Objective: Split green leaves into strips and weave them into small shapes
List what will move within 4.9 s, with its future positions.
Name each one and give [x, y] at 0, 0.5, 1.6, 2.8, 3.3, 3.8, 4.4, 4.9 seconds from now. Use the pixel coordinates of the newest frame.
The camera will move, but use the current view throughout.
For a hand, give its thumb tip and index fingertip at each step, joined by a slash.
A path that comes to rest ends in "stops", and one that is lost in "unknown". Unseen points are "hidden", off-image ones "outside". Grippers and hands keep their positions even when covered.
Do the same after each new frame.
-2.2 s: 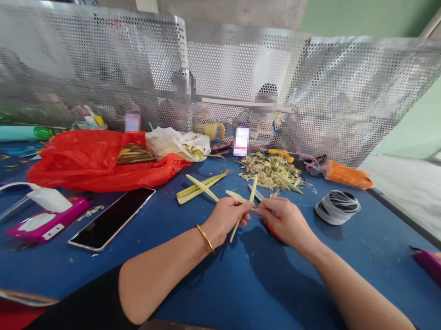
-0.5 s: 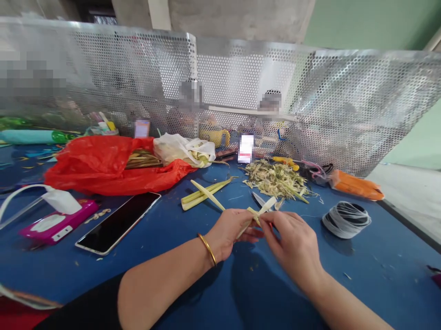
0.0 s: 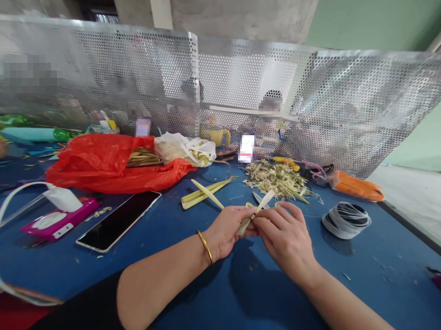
left hand: [263, 208]/[264, 216] [264, 212]/[262, 217] [261, 215]/[257, 213] [259, 211]/[256, 211] [259, 212]/[259, 213] [268, 215]/[263, 221] [263, 219]/[261, 218] [260, 223]/[262, 221]
right hand: [259, 222]/[254, 225] [251, 233]/[244, 231] [261, 218]/[257, 222] [258, 223]/[256, 225] [264, 211]/[260, 210] [263, 210]/[268, 216] [265, 212]/[267, 227] [262, 216]/[265, 230]

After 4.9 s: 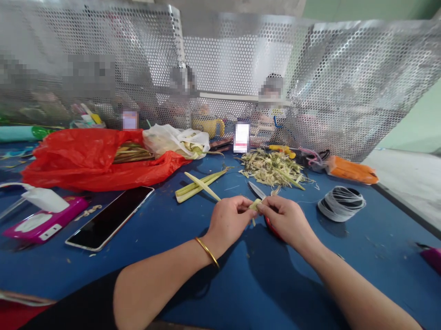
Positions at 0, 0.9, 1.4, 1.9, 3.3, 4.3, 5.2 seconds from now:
woven leaf cross: [256, 207] [259, 216] [264, 225] [261, 222] [245, 207] stops
left hand: [257, 212]/[258, 209] [260, 217]/[263, 220] [264, 231]/[263, 238] [269, 228]/[259, 240] [260, 198]/[254, 209] [260, 202]/[255, 206] [261, 203]/[256, 211]
right hand: [258, 205]/[262, 218] [255, 206]/[263, 210] [260, 203]/[268, 211] [257, 200]/[260, 212] [247, 223]/[249, 227] [254, 208]/[262, 223] [259, 195]/[262, 207]

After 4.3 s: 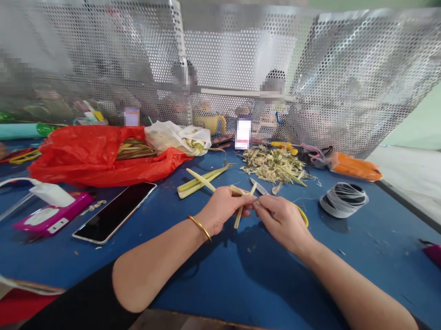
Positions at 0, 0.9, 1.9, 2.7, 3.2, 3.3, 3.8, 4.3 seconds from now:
woven leaf cross: [247, 198] [247, 201] [260, 216] [252, 201] [251, 200] [251, 200] [245, 193] [249, 201]
left hand: [261, 198]/[256, 201] [262, 198]/[257, 207] [268, 213]/[269, 222] [258, 196]/[261, 207] [264, 203]/[259, 204] [265, 205]/[258, 203] [249, 185]/[253, 197] [257, 201]/[256, 205]
right hand: [255, 204]/[262, 219] [260, 191]/[263, 203] [254, 200]/[259, 209] [263, 201]/[256, 199] [248, 225]/[250, 235] [247, 228]/[250, 238] [256, 205]/[254, 196] [250, 209]/[255, 220]

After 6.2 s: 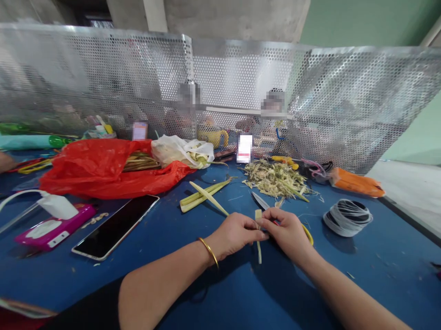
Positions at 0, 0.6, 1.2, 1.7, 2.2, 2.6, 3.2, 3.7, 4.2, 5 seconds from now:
woven leaf cross: [258, 230] [256, 227] [257, 209] [256, 210] [253, 203] stops
green leaf strip: hidden hidden hidden hidden hidden hidden [268, 200] [264, 211] [256, 209] [262, 230]
left hand: [271, 235]/[259, 243] [267, 217]/[260, 232] [257, 209]/[257, 215] [252, 219]/[242, 219] [251, 211]/[249, 197] [256, 212]/[259, 204] [270, 206]/[268, 209] [269, 209]/[267, 212] [264, 199]/[265, 203] [277, 220]/[272, 233]
right hand: [258, 218]/[264, 227] [262, 210]/[266, 217] [273, 202]/[269, 202] [270, 209]/[268, 204] [301, 193]/[297, 194] [306, 186]/[304, 187] [269, 214]/[269, 219] [267, 215]/[269, 219] [260, 224]/[267, 235] [272, 211]/[276, 224]

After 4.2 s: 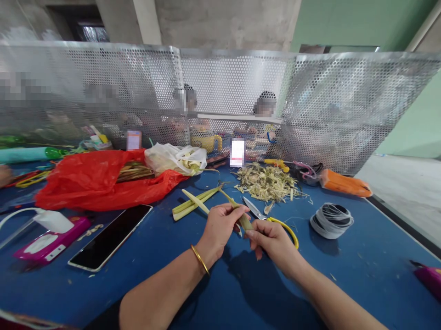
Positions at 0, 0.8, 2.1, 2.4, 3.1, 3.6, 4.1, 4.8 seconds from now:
green leaf strip: [241, 216] [247, 236] [244, 217] [239, 211] [238, 207] [235, 211] [249, 221] [269, 224]
red and yellow scissors: [267, 224] [267, 224] [270, 226] [275, 212] [274, 228] [281, 227] [275, 225] [274, 225]
left hand: [248, 207]/[250, 211] [261, 227]/[256, 239] [247, 214]/[249, 221] [244, 210]/[245, 215] [240, 206]/[242, 214] [243, 205]/[245, 211] [252, 219]/[250, 216] [262, 235]/[266, 240]
right hand: [244, 231]/[251, 242] [257, 218]/[261, 230] [276, 237]/[270, 212] [271, 225]/[267, 214] [265, 235]/[260, 221] [268, 225]/[265, 216] [275, 225]/[274, 223] [279, 207]/[282, 217]

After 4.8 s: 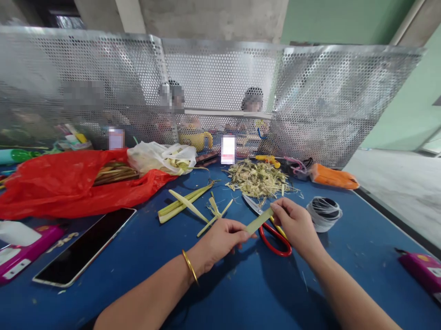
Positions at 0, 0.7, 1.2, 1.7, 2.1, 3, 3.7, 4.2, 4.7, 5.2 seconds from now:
green leaf strip: [259, 222] [255, 222] [237, 213] [235, 211] [235, 210] [239, 212] [239, 211] [243, 210] [247, 212] [239, 211]
left hand: [252, 233]/[256, 239] [248, 231]/[248, 233] [230, 200]/[228, 212] [244, 216]/[240, 224] [249, 220]/[244, 225] [252, 223]/[247, 228] [250, 225]/[243, 224] [248, 225]/[245, 224] [255, 229]/[247, 226] [248, 227]/[242, 224]
right hand: [270, 203]/[273, 213] [265, 209]/[267, 205] [253, 232]/[248, 231] [249, 234]/[237, 229] [248, 227]/[247, 233] [246, 227]/[255, 225] [250, 225]/[247, 233] [250, 225]/[252, 229] [248, 227]/[257, 222] [254, 225]/[246, 228]

